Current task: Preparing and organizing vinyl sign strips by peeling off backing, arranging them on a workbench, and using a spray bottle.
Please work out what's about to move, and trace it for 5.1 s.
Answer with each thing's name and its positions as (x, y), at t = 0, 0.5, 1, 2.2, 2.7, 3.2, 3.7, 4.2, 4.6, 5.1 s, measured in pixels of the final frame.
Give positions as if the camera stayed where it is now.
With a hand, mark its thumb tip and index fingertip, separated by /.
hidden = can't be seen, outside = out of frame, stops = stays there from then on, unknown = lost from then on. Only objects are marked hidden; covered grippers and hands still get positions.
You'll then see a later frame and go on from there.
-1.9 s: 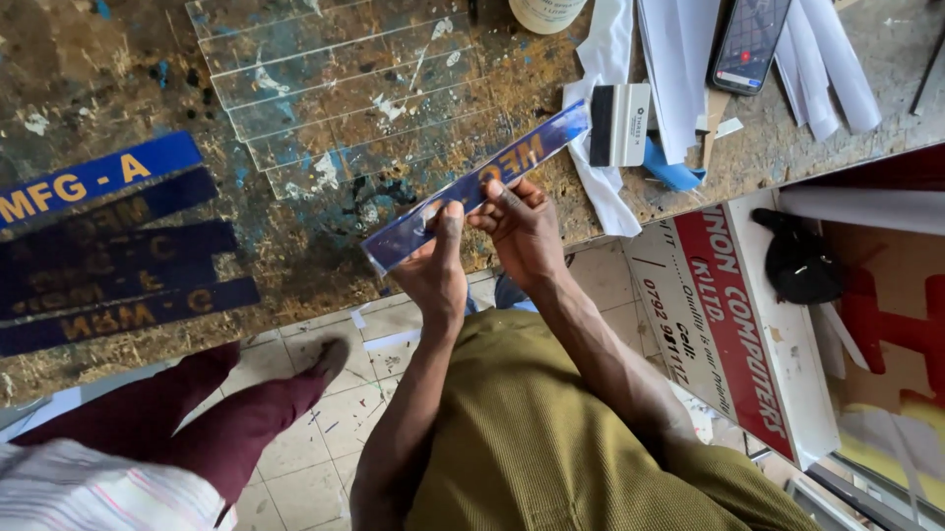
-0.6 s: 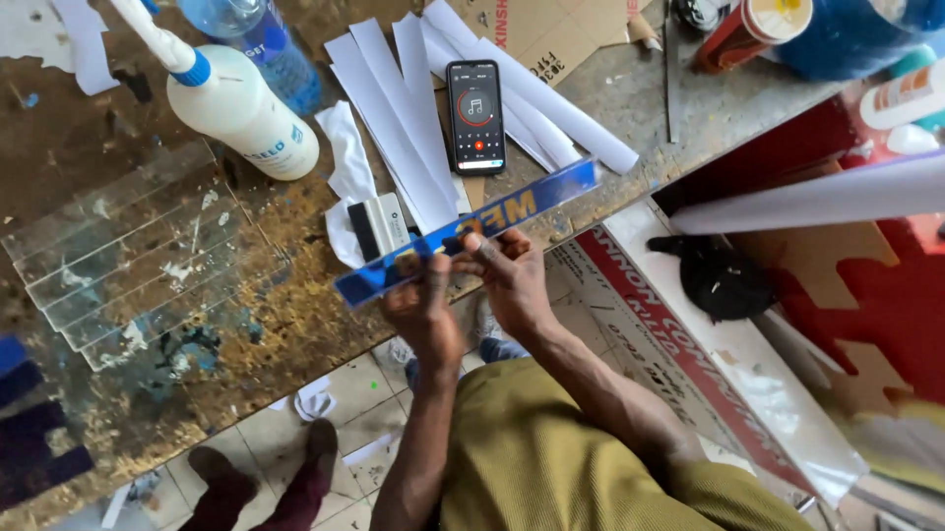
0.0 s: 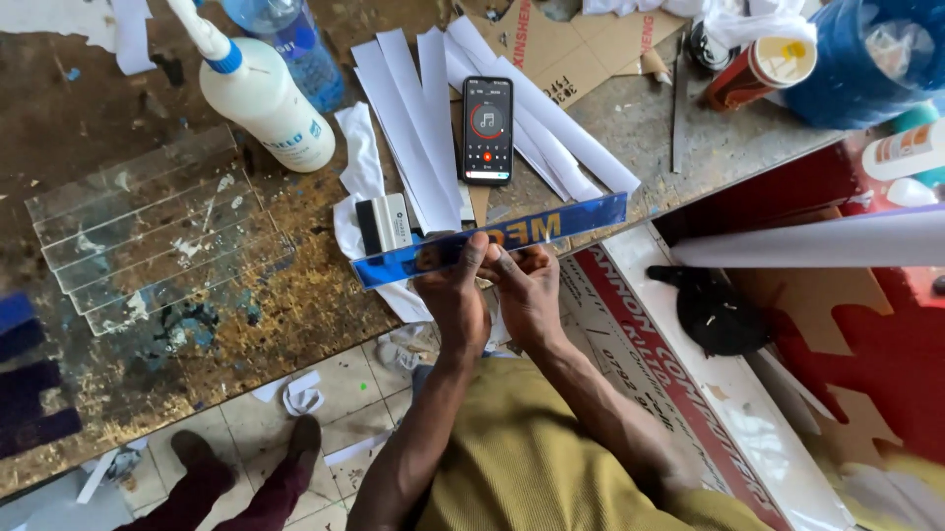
blue MFG-B vinyl and acrylic sign strip: (490, 239) (480, 230) (411, 229) (249, 389) (360, 403) (384, 466) outside outside (337, 526) (349, 419)
left hand: (478, 230)/(467, 242) (426, 238)/(407, 240) (369, 250)/(355, 248) (275, 437)/(290, 434) (400, 418)/(406, 409) (408, 479)/(410, 479) outside outside (347, 513)/(364, 500) (334, 406)/(352, 405)
right hand: (491, 251)/(494, 240) (487, 238)/(491, 233) (415, 239)/(420, 234) (248, 409)/(255, 400) (362, 404)/(365, 399) (371, 446)/(372, 447) (368, 489)/(368, 482) (330, 492)/(352, 488) (308, 503)/(338, 502) (313, 367)/(299, 355)

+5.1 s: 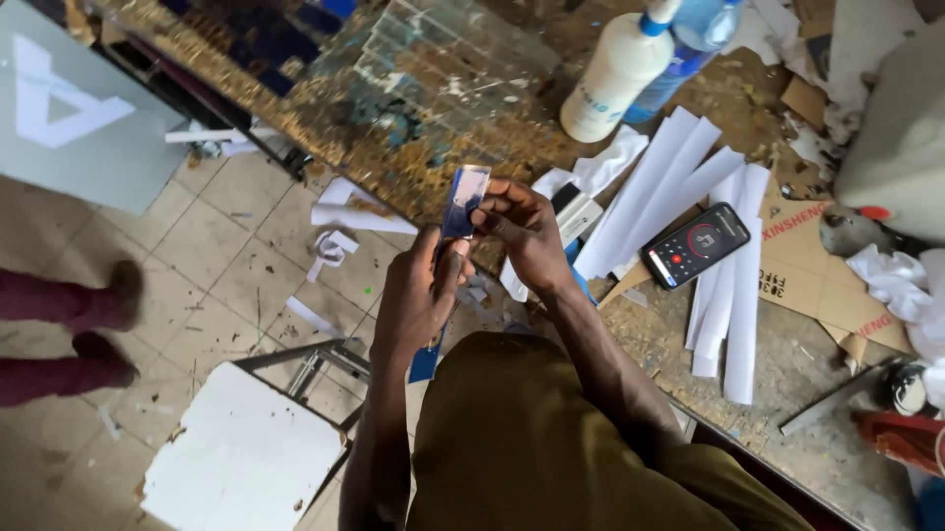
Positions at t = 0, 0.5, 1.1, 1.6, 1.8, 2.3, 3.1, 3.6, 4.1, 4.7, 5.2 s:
blue MFG-B vinyl and acrylic sign strip: (447, 265) (500, 192) (421, 241) (406, 281) (408, 289) (427, 296) (418, 300) (423, 307) (419, 321) stops
left hand: (460, 245)/(459, 262) (515, 176)/(506, 206) (434, 228)/(431, 233) (418, 277)/(429, 254) (414, 294)/(434, 263) (431, 305)/(447, 270) (423, 298)/(439, 273) (422, 313)/(443, 285) (430, 313)/(444, 280) (439, 313)/(446, 286) (441, 314)/(446, 287)
right hand: (472, 213)/(473, 197) (529, 156)/(530, 146) (450, 229)/(447, 233) (426, 293)/(420, 293) (426, 302)/(422, 299) (467, 294)/(458, 287) (462, 291)/(439, 283) (468, 302)/(444, 295) (461, 318)/(436, 319) (457, 324)/(446, 325) (460, 308)/(437, 296)

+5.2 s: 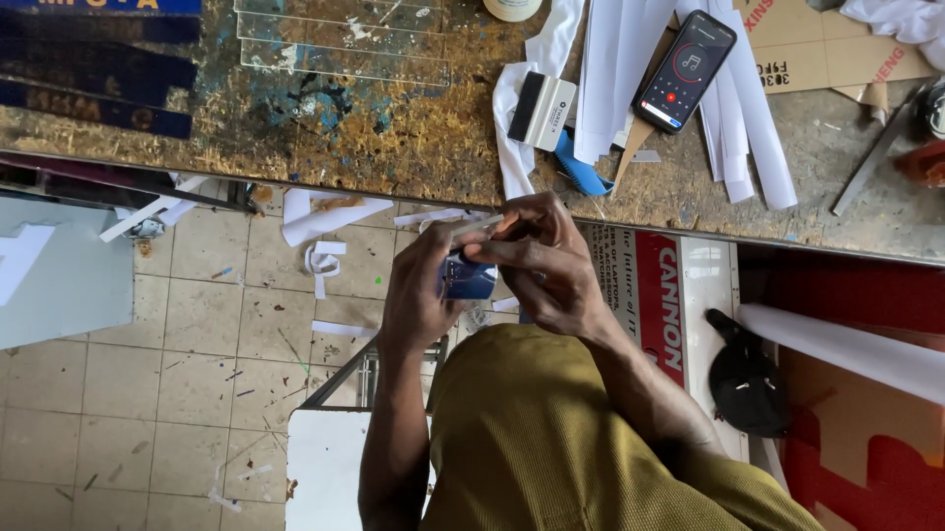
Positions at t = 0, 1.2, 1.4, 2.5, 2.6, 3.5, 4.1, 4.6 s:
blue MFG-B vinyl and acrylic sign strip: (468, 277) (465, 276) (464, 274) (455, 274) (459, 277) (443, 239) (450, 238) (453, 234)
left hand: (485, 265)/(476, 236) (475, 262)/(491, 196) (475, 261)/(492, 198) (452, 264)/(479, 234) (455, 267)/(476, 241) (390, 186)/(405, 186) (418, 203)/(421, 195) (428, 210)/(428, 198)
right hand: (503, 250)/(477, 249) (525, 194)/(480, 231) (549, 149)/(507, 145) (496, 186)/(483, 190) (540, 146)/(517, 104) (466, 264)/(459, 263) (470, 261)/(462, 258) (475, 260)/(465, 257)

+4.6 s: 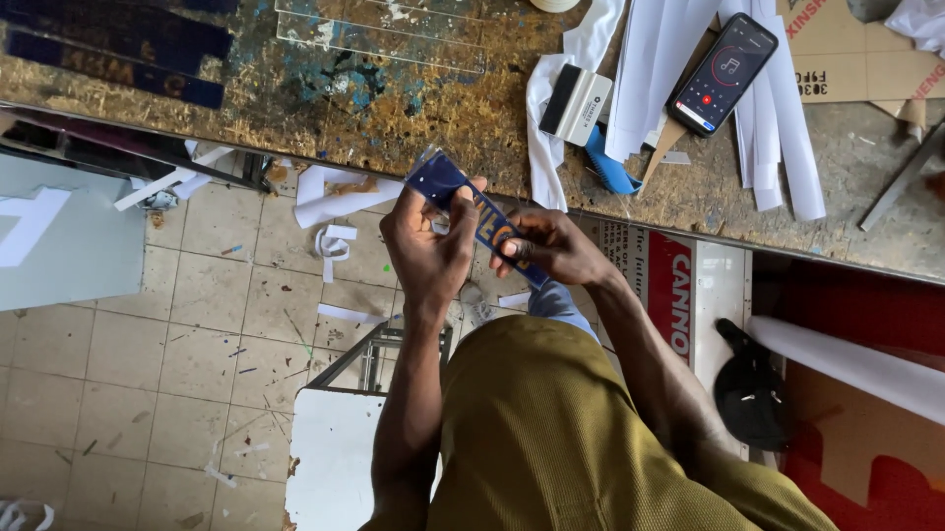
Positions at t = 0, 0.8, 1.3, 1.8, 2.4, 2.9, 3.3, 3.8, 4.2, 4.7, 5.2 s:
blue MFG-B vinyl and acrylic sign strip: (484, 221) (489, 217) (486, 219) (472, 229) (475, 228) (479, 231) (471, 237) (471, 231) (499, 201) (512, 213) (525, 219)
left hand: (464, 195)/(465, 183) (446, 201)/(441, 189) (439, 201)/(446, 200) (439, 174)/(452, 177) (453, 189)/(460, 182) (452, 185)/(474, 187) (457, 191)/(484, 203) (489, 195)/(496, 217) (492, 191)/(497, 204) (500, 211)/(519, 190) (507, 220)/(522, 205)
right hand: (501, 250)/(491, 246) (510, 248)/(499, 246) (505, 249)/(496, 247) (486, 258)/(476, 254) (487, 256)/(480, 256) (479, 265)/(477, 261) (496, 218)/(493, 230) (507, 164)/(503, 156) (526, 188)/(518, 194) (530, 217)/(525, 198) (540, 232)/(522, 229)

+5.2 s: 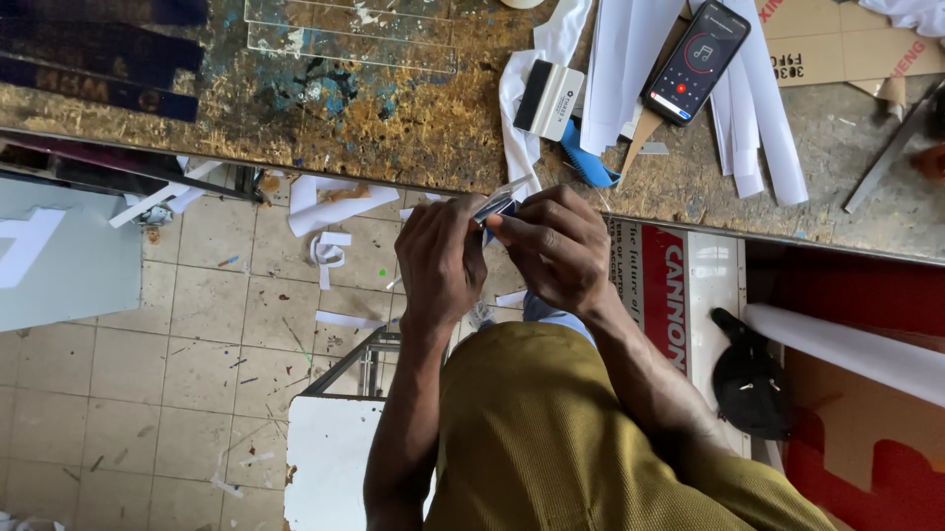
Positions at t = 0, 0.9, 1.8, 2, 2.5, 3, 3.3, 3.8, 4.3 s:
blue MFG-B vinyl and acrylic sign strip: (492, 215) (493, 223) (461, 244) (472, 237) (479, 230) (476, 236) (474, 235) (473, 241) (477, 247)
left hand: (474, 217)/(489, 202) (466, 222)/(487, 193) (437, 204)/(460, 200) (437, 207)/(443, 186) (457, 209)/(416, 171) (404, 189)/(404, 177) (436, 201)/(412, 180) (442, 201)/(414, 191) (423, 204)/(412, 196)
right hand: (507, 228)/(488, 225) (487, 260)/(484, 252) (456, 272)/(451, 240) (474, 263)/(469, 262) (482, 259)/(478, 260) (484, 265)/(480, 265) (485, 264)/(479, 264) (484, 268)/(480, 269) (487, 273)/(483, 269)

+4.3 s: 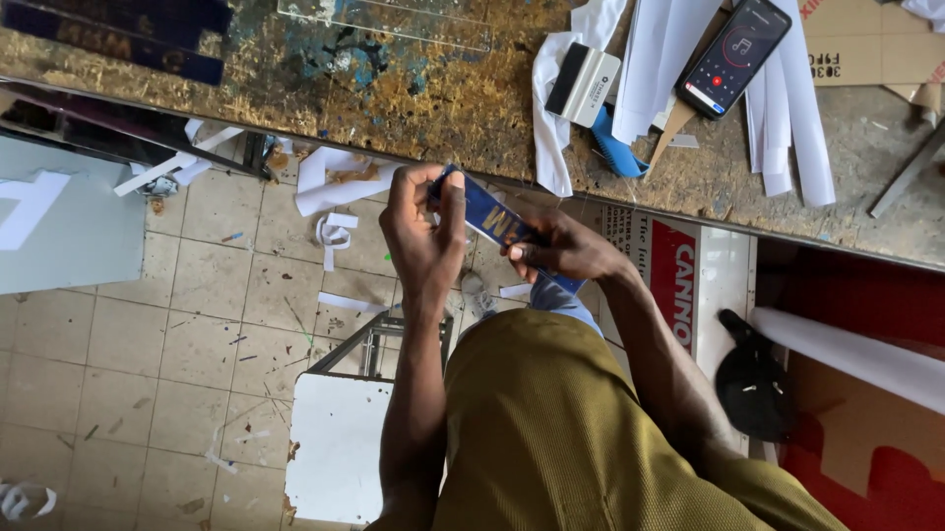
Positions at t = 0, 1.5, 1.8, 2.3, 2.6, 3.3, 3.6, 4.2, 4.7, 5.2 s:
blue MFG-B vinyl and acrylic sign strip: (505, 229) (411, 139) (417, 104) (397, 96) (381, 110) (375, 85) (375, 93) stops
white squeegee with black felt edge: (582, 83) (582, 83) (577, 74) (590, 74) (502, 123) (346, 85) (426, 103) (393, 100) (510, 155) (518, 134)
left hand: (457, 180)/(445, 171) (333, 118)/(318, 126) (323, 78)/(316, 86) (304, 68)/(297, 80) (289, 98)/(287, 101) (333, 156)/(310, 77) (335, 160)/(314, 79) (326, 163)/(311, 76) (328, 165)/(310, 77) (320, 167)/(305, 81)
right hand: (511, 256)/(506, 252) (498, 155)/(498, 159) (550, 61)/(585, 26) (589, 62)/(609, 36) (506, 92)/(513, 85) (315, 75)/(352, 73) (399, 89)/(429, 95) (357, 105)/(388, 99) (501, 127)/(527, 143) (508, 122)/(550, 113)

